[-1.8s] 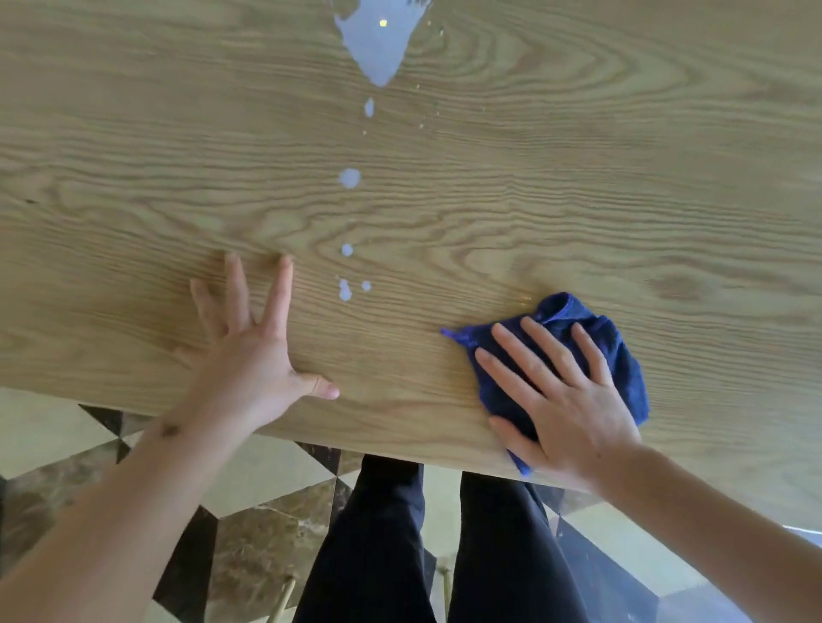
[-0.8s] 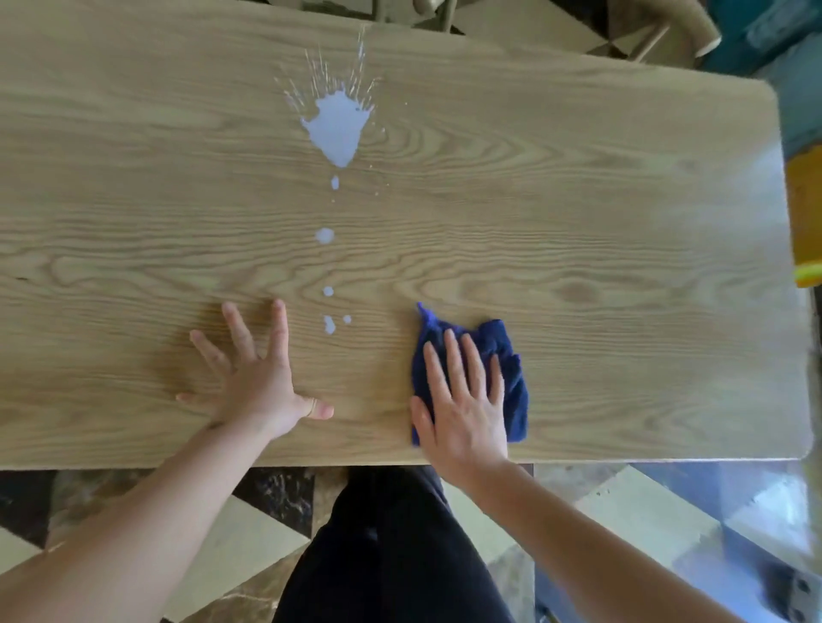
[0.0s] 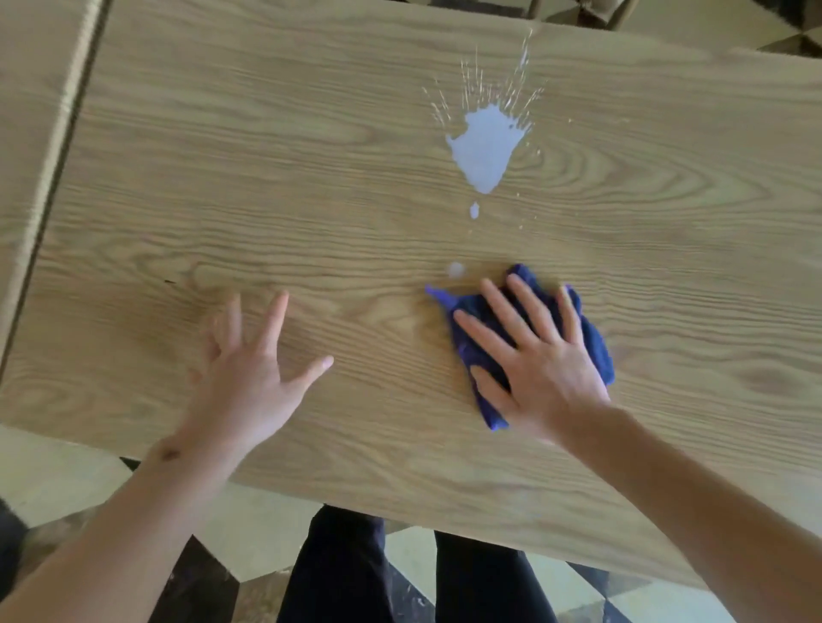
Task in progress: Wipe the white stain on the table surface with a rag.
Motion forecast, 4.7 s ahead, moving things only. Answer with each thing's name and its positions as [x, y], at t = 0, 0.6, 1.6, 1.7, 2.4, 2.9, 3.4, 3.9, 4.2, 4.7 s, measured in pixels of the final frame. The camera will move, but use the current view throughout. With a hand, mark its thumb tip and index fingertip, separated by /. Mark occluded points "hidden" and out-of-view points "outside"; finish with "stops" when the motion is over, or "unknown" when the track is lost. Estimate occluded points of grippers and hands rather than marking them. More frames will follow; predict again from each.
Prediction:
blue rag: [527, 344] [348, 290] [518, 174] [462, 143] [588, 289] [552, 68] [351, 99] [438, 410] [466, 305] [541, 122]
left hand: [332, 358]/[282, 291] [240, 298]/[232, 265] [357, 308]/[336, 195] [359, 305]/[325, 181] [305, 279]/[281, 141] [305, 282]/[282, 137] [307, 281]/[275, 145] [331, 372]/[292, 247] [331, 368]/[291, 241] [327, 373]/[296, 242]
right hand: [479, 367]/[466, 310] [295, 291]/[319, 243] [486, 144]/[522, 117] [426, 114]/[457, 85] [542, 294]/[552, 253] [519, 31]/[549, 8] [304, 112]/[299, 77] [404, 448]/[379, 402] [428, 330]/[409, 289] [493, 116]/[510, 76]

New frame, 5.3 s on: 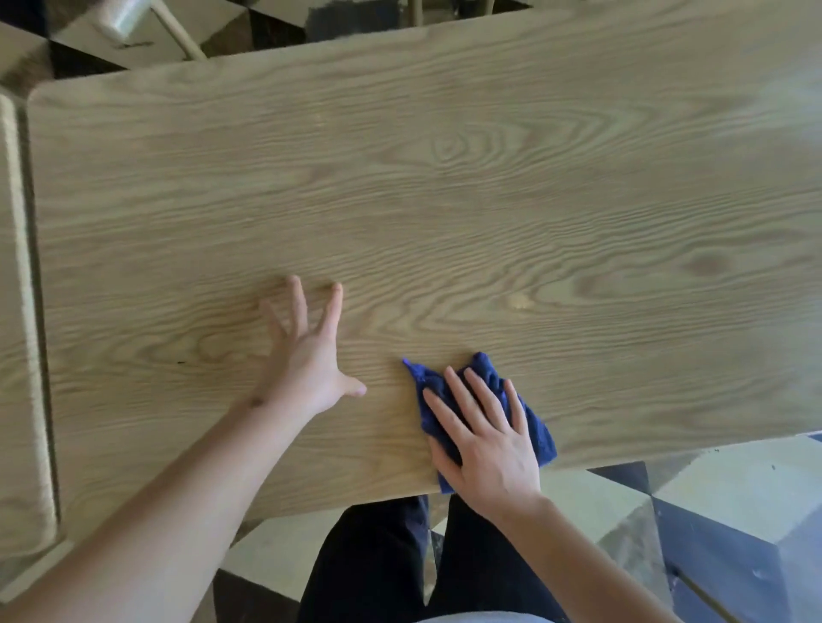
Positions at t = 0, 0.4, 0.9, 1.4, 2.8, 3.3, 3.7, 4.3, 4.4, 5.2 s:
blue rag: [478, 419] [521, 264] [519, 80] [628, 49] [463, 426] [631, 396] [785, 354] outside outside outside
left hand: [368, 395]/[338, 284] [419, 373]/[389, 254] [421, 367]/[386, 235] [421, 367]/[381, 230] [431, 486]/[381, 400] [596, 446]/[571, 384] [739, 424]/[723, 364] outside outside outside
right hand: [438, 435]/[434, 389] [474, 272]/[479, 228] [480, 63]/[500, 27] [589, 33]/outside [418, 459]/[417, 403] [598, 426]/[588, 368] [757, 374]/[744, 323] outside outside outside

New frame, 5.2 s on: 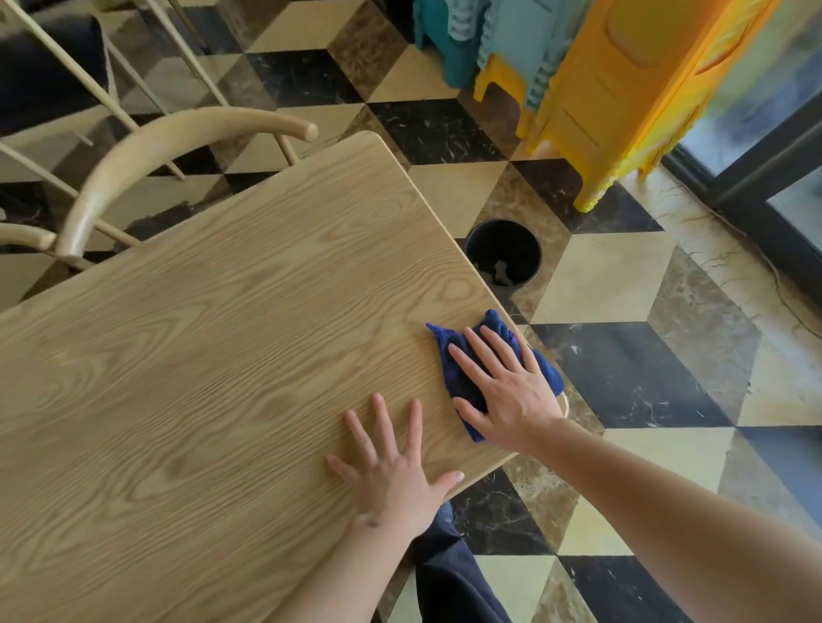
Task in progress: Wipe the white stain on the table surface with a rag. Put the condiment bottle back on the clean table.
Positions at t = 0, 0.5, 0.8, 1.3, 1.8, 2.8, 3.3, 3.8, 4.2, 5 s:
blue rag: [493, 372] [508, 384] stops
left hand: [464, 468]/[412, 397] [416, 479]/[400, 419] [339, 577]/[326, 517] outside outside outside outside outside outside outside
right hand: [456, 395]/[454, 344] [455, 428]/[457, 373] [439, 553]/[439, 496] [364, 599]/[358, 582] outside outside outside outside outside outside

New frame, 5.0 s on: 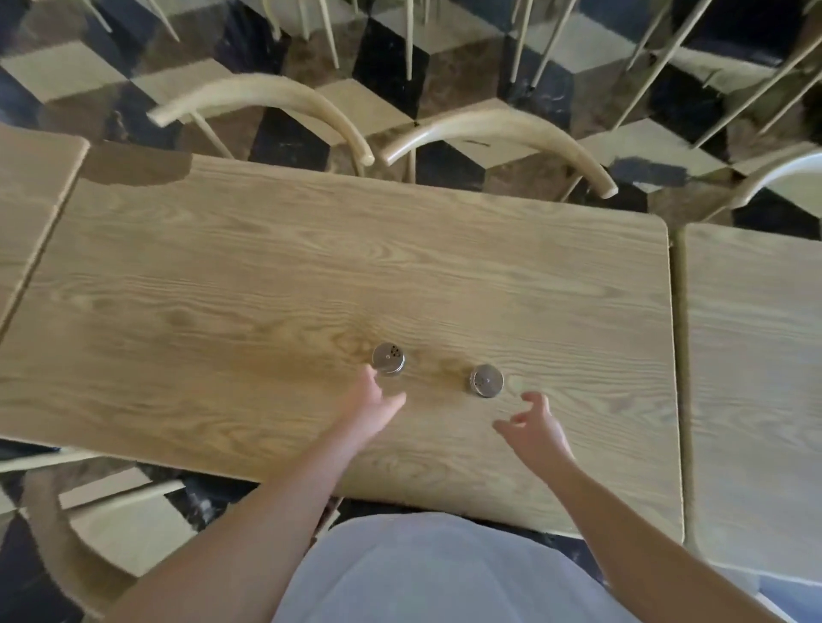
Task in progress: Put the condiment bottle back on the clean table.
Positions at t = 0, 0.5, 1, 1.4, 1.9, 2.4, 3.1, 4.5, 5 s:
metal condiment shaker: [388, 358] [388, 358] [408, 359] [408, 385] [426, 408] [560, 554] outside outside outside
metal condiment shaker: [485, 380] [482, 384] [501, 407] [506, 430] [533, 488] outside outside outside outside
left hand: [405, 399]/[376, 377] [418, 353]/[391, 301] [416, 384]/[395, 336] [413, 399]/[401, 374] [421, 427]/[426, 400] [567, 585]/[567, 556] outside outside outside
right hand: [494, 424]/[517, 399] [471, 396]/[482, 370] [489, 418]/[504, 396] [492, 440]/[517, 429] [518, 498]/[539, 487] outside outside outside outside

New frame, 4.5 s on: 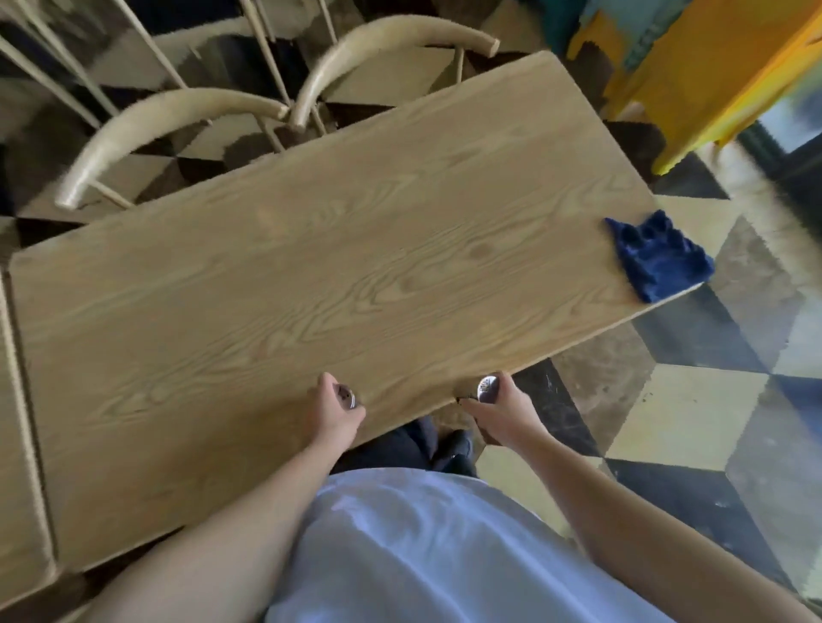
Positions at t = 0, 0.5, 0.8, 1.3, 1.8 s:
metal condiment shaker: [345, 398] [326, 358] [308, 306] [287, 257] [296, 261]
metal condiment shaker: [488, 389] [431, 317] [383, 259] [364, 228] [364, 229]
left hand: [360, 414]/[342, 395] [340, 357]/[316, 354] [321, 300]/[297, 308] [300, 256]/[275, 259] [302, 270]/[276, 257]
right hand: [463, 403]/[485, 398] [421, 327]/[444, 316] [373, 266]/[396, 252] [352, 233]/[375, 227] [350, 239]/[377, 231]

